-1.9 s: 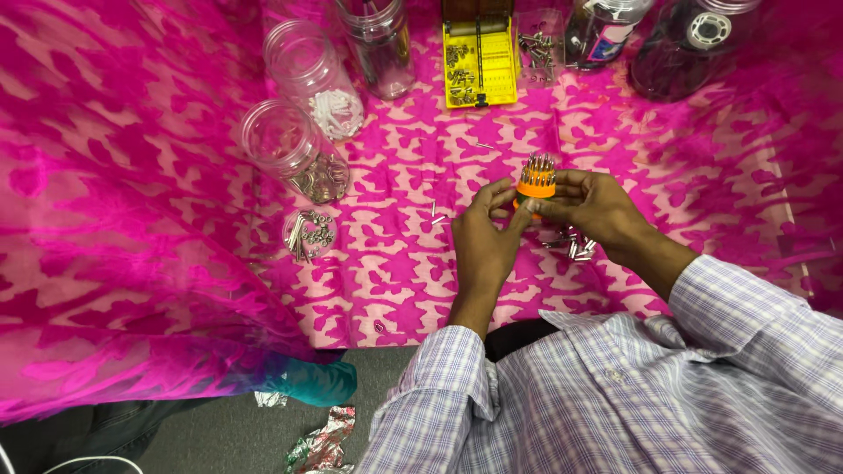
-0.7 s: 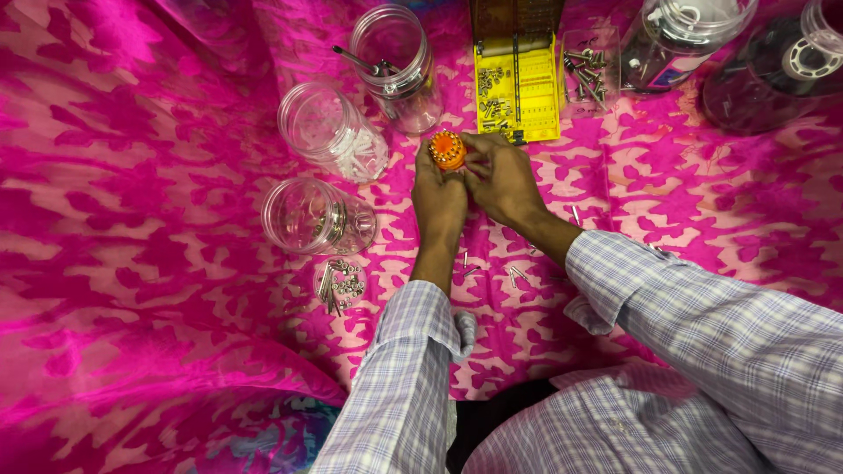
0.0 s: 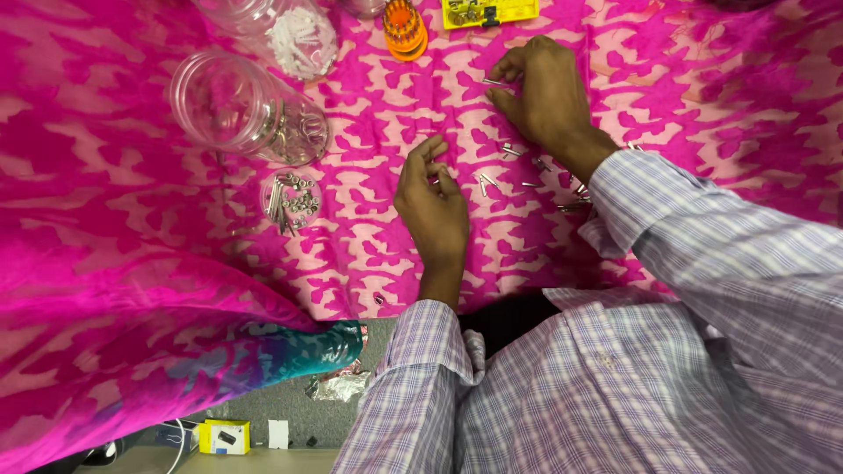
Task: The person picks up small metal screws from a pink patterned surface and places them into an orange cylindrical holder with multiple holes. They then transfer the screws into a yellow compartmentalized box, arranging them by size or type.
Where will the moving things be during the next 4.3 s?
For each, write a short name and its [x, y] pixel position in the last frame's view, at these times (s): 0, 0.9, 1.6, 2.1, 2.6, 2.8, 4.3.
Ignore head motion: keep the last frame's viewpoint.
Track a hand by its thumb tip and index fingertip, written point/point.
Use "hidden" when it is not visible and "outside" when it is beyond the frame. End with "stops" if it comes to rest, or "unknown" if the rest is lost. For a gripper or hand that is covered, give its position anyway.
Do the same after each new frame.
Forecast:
long thin metal screw: [545, 119] [545, 119] [545, 119] hidden hidden hidden [616, 123]
left hand: [441, 172]/[436, 140] [485, 185]/[482, 158] [440, 215]/[421, 180] [456, 225]/[431, 186] [466, 216]/[447, 185] [504, 197]/[499, 170] [505, 134]/[498, 130]
right hand: [498, 88]/[500, 76] outside [550, 149]/[519, 137] [522, 170]/[510, 162] [590, 175]/[593, 163] [609, 173]/[608, 160] [589, 124]/[580, 116]

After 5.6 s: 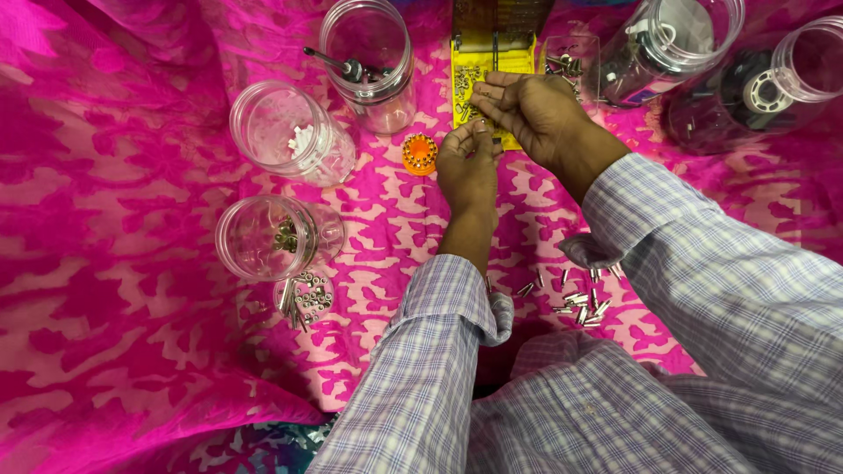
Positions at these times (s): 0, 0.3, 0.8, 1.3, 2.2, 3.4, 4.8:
yellow compartment box with dark lid: [490, 82] [490, 82] [490, 82] [490, 82] [490, 82] [490, 82] [491, 116]
left hand: [484, 124]/[483, 124] [484, 125]/[483, 125] [473, 116]/[471, 108] [484, 119]/[476, 95] [315, 243]/[278, 221] [478, 285]/[474, 257] [461, 258]/[461, 242]
right hand: [505, 99]/[489, 82] [494, 87]/[492, 61] [474, 119]/[474, 109] [480, 104]/[480, 90] [297, 241]/[280, 222] [578, 271]/[569, 244] [509, 179]/[508, 168]

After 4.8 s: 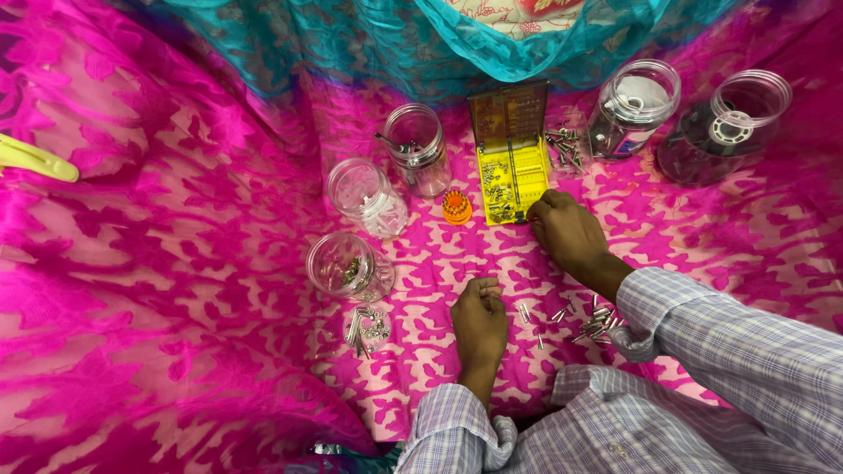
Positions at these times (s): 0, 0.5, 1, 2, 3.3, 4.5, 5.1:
yellow compartment box with dark lid: [514, 179] [523, 247] [557, 296] [541, 291] stops
left hand: [494, 296]/[494, 282] [508, 298]/[506, 283] [534, 296]/[541, 254] [517, 356]/[502, 322] [527, 353]/[525, 330] [536, 363]/[522, 344] [536, 346]/[532, 341]
right hand: [535, 226]/[535, 216] [546, 292]/[552, 282] [576, 352]/[577, 341] [640, 316]/[651, 287] [588, 362]/[575, 326] [595, 371]/[578, 361] [594, 361]/[582, 347]

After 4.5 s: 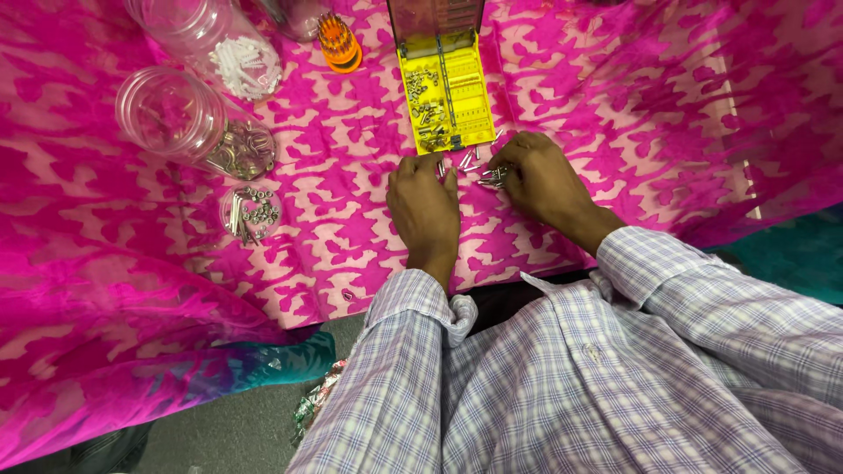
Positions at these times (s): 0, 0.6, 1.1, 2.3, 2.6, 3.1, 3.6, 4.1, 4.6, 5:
small silver screwdriver bit: hidden hidden [472, 112] [470, 49] [469, 57] [469, 64] [470, 71] stops
left hand: [452, 174]/[437, 156] [452, 154]/[447, 149] [470, 110]/[464, 118] [468, 94]/[464, 93] [466, 98]/[460, 95] [465, 97]/[458, 94] [451, 158]/[434, 152] [438, 184]/[444, 164] [454, 156]/[449, 149] [468, 146]/[470, 141]
right hand: [510, 172]/[494, 165] [510, 159]/[498, 147] [487, 123]/[482, 119] [480, 48]/[482, 37] [478, 55]/[494, 40] [471, 70]/[482, 47] [503, 148]/[511, 135] [494, 179]/[493, 159] [487, 154]/[495, 147] [481, 148]/[476, 138]

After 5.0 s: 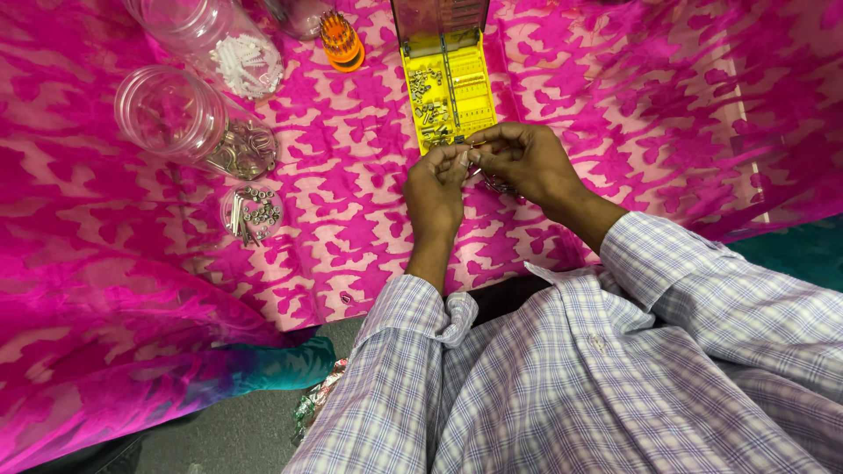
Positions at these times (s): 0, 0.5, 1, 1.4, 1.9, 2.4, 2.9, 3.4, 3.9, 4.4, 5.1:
small silver screwdriver bit: hidden hidden hidden hidden hidden hidden hidden hidden [495, 160] [464, 78] [456, 85]
left hand: [466, 154]/[468, 149] [419, 201]/[413, 175] [432, 182]/[425, 177] [464, 160]/[460, 160] [453, 160]/[448, 155] [424, 172]/[415, 164] [472, 197]/[461, 182] [471, 165]/[466, 161] [473, 164]/[472, 156] [460, 170]/[457, 163] [444, 168]/[439, 163]
right hand: [478, 157]/[474, 146] [477, 182]/[474, 167] [465, 198]/[469, 188] [470, 173]/[471, 156] [485, 112]/[487, 103] [464, 128]/[470, 119] [506, 188]/[513, 166] [512, 179]/[515, 172] [508, 153]/[506, 151] [477, 73]/[482, 65] [466, 82]/[470, 75]

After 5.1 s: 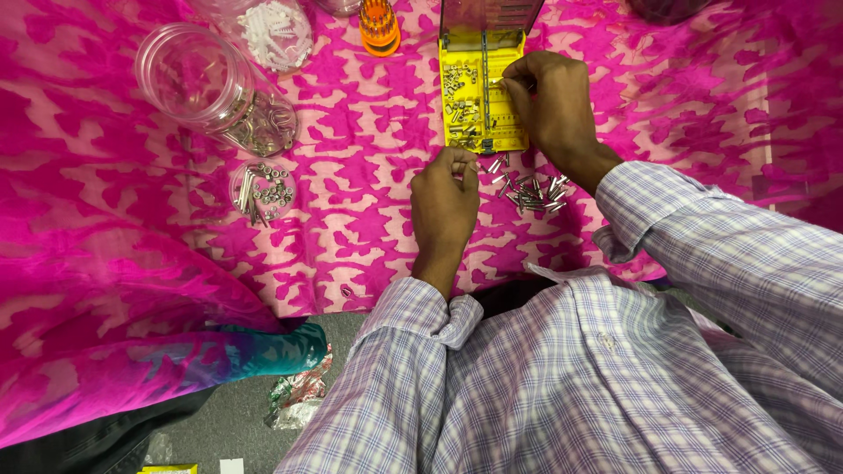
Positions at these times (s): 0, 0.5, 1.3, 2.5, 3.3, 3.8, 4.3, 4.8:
small silver screwdriver bit: hidden hidden hidden [538, 140] [518, 112] [520, 108] [530, 74] [504, 106]
left hand: [474, 166]/[470, 160] [472, 165]/[468, 159] [507, 186]/[509, 163] [525, 152]/[516, 126] [497, 153]/[494, 143] [495, 159]/[492, 147] stops
right hand: [508, 82]/[513, 75] [503, 84]/[507, 76] [520, 199]/[523, 176] [556, 151]/[553, 138] [531, 107]/[546, 83] [532, 97]/[544, 89] [547, 64]/[562, 55] [515, 97]/[536, 91]

